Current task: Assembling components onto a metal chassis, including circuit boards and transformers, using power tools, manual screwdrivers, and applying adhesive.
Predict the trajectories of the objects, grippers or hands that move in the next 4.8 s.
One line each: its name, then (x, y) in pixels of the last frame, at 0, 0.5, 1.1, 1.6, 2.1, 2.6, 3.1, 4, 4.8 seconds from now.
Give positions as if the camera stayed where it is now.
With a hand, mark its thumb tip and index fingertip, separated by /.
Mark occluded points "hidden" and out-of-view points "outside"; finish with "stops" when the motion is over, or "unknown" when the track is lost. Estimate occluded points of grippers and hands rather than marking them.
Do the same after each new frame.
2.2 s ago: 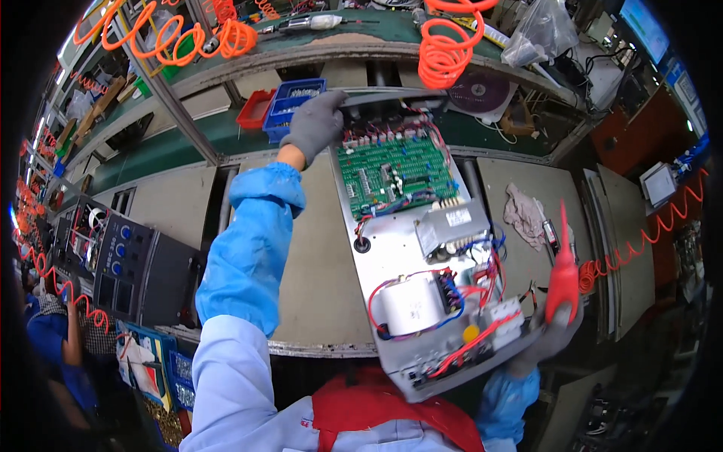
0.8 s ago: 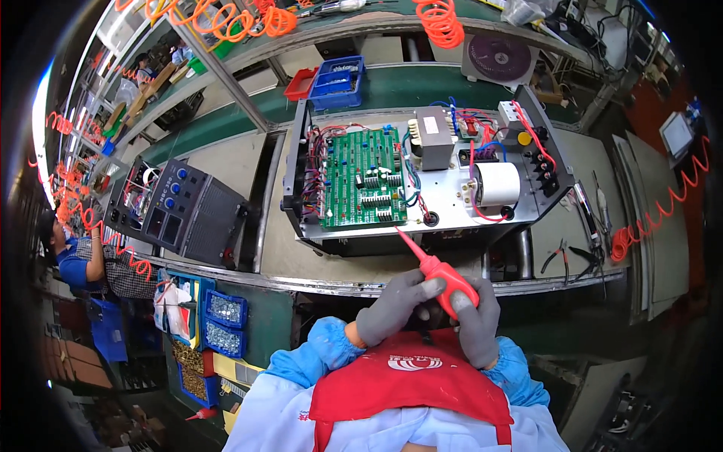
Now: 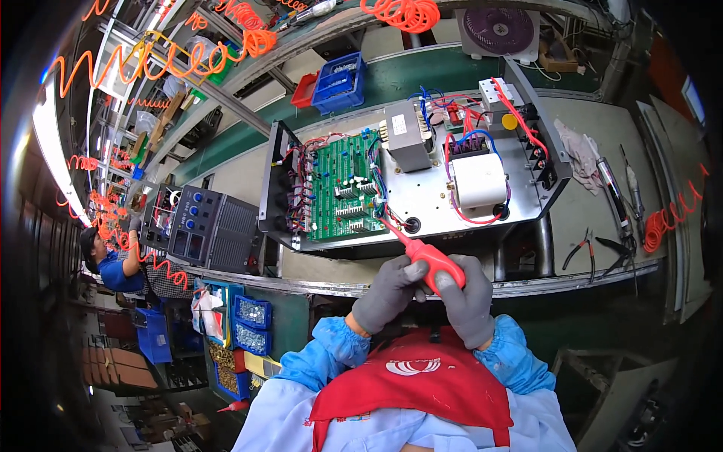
red glue bottle with long nozzle: (433, 263) (433, 255) (440, 252) (452, 242) (434, 236) (434, 234) (431, 230) (501, 204) (366, 101)
left hand: (422, 260)/(435, 266) (420, 253)/(436, 258) (423, 252)/(443, 256) (441, 245)/(454, 250) (416, 238)/(436, 241) (414, 238)/(436, 236) (408, 236)/(432, 233) (372, 176)/(350, 160) (394, 191)/(381, 180)
right hand: (443, 275)/(450, 262) (445, 264)/(450, 252) (452, 260)/(454, 247) (464, 255)/(466, 238) (445, 247)/(449, 228) (444, 242)/(450, 225) (441, 238)/(447, 218) (509, 229)/(521, 189) (371, 100)/(369, 86)

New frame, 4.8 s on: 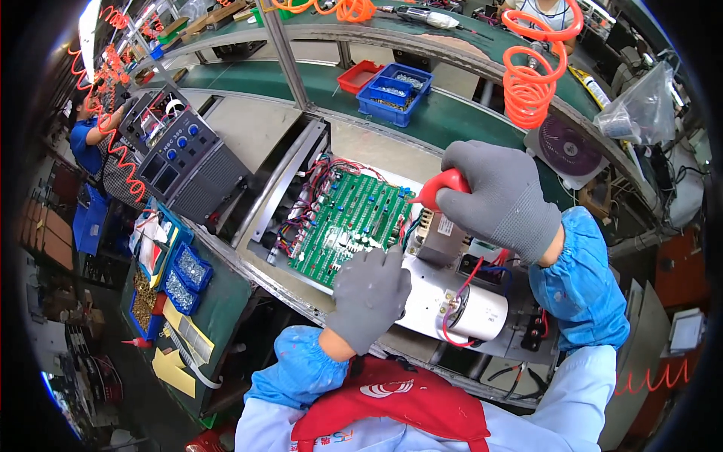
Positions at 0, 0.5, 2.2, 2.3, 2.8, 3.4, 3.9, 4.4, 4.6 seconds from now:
red glue bottle with long nozzle: (444, 189) (442, 191) (436, 184) (431, 187) stops
left hand: (402, 274)/(395, 253) (406, 277)/(398, 256) (388, 260)/(381, 242) stops
right hand: (451, 196)/(456, 172) (449, 194)/(453, 175) (445, 180)/(451, 167) (442, 185)/(445, 171) (434, 194)/(440, 176) (434, 183)/(439, 167) (436, 176)/(439, 163) (434, 177)/(435, 163) (437, 182)/(440, 167)

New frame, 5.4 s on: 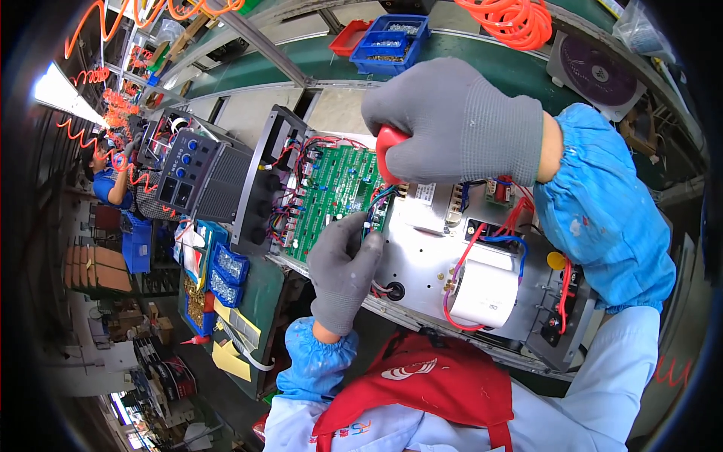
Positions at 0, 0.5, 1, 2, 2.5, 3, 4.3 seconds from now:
red glue bottle with long nozzle: (390, 154) (401, 139) (354, 233) (344, 287) (343, 287) (342, 292) (388, 305)
left hand: (374, 237)/(364, 219) (376, 236)/(366, 218) (392, 319)/(390, 255) (335, 284)/(345, 291) (335, 281)/(345, 288) (333, 286)/(344, 292) (380, 302)/(389, 305)
right hand: (403, 152)/(400, 126) (402, 133)/(402, 110) (372, 238)/(376, 167) (345, 288)/(351, 294) (346, 285)/(351, 293) (345, 290)/(349, 294) (392, 308)/(393, 309)

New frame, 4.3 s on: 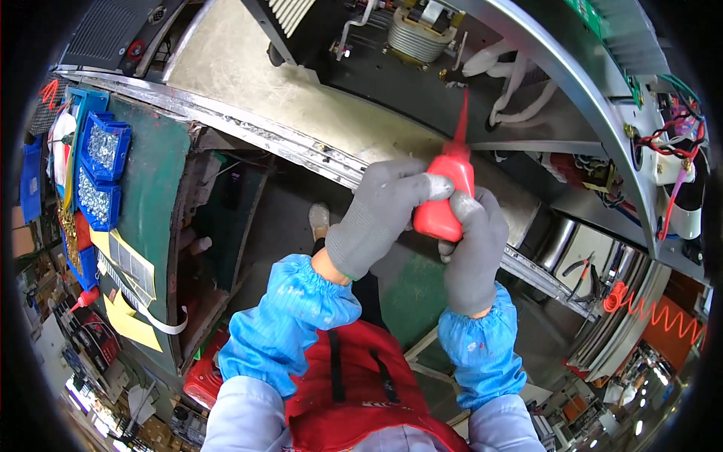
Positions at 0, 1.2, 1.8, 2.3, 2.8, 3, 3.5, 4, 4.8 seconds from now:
red glue bottle with long nozzle: (446, 192) (548, 299) (563, 294) (562, 295) (558, 316) (570, 310) (579, 303) (579, 318) (579, 317)
left hand: (439, 184)/(439, 192) (542, 294)/(535, 263) (562, 292)/(545, 266) (561, 287)/(545, 268) (557, 307)/(548, 286) (566, 302)/(557, 279) (581, 294)/(559, 279) (585, 304)/(563, 291) (587, 302)/(567, 293)
right hand: (465, 196)/(449, 201) (561, 305)/(536, 260) (585, 284)/(558, 258) (567, 298)/(554, 265) (568, 316)/(542, 270) (580, 313)/(560, 272) (591, 303)/(567, 271) (591, 315)/(573, 289) (582, 311)/(572, 284)

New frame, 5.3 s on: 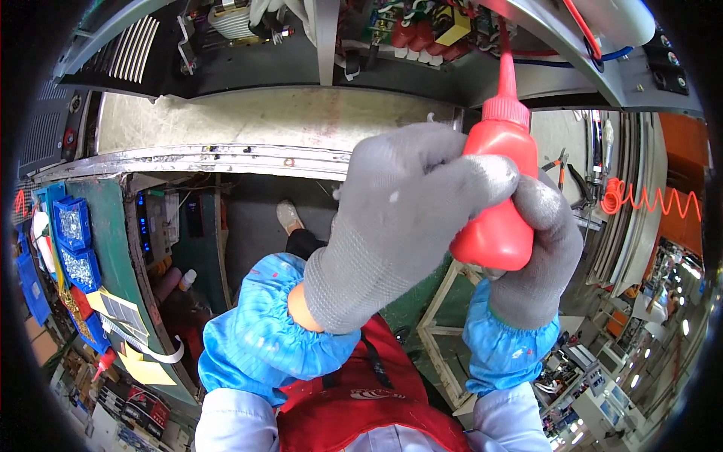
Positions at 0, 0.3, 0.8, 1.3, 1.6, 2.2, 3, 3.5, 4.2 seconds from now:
open metal chassis with circuit board and transformer: (412, 26) (412, 26) (412, 26) (412, 26) (412, 26) outside hidden hidden hidden
red glue bottle with long nozzle: (496, 189) (510, 197) (512, 217) (527, 261) (563, 139) (567, 130) (572, 119) stops
left hand: (500, 187)/(477, 179) (512, 193)/(492, 174) (505, 212)/(489, 199) (450, 291)/(452, 258) (36, 178)/(51, 129) unknown
right hand: (526, 191)/(493, 162) (542, 193)/(497, 171) (539, 216)/(497, 184) (537, 258)/(511, 256) (564, 132)/(552, 140) (571, 99)/(571, 97) (554, 92)/(457, 84) (540, 171)/(536, 171) (553, 199)/(553, 194)

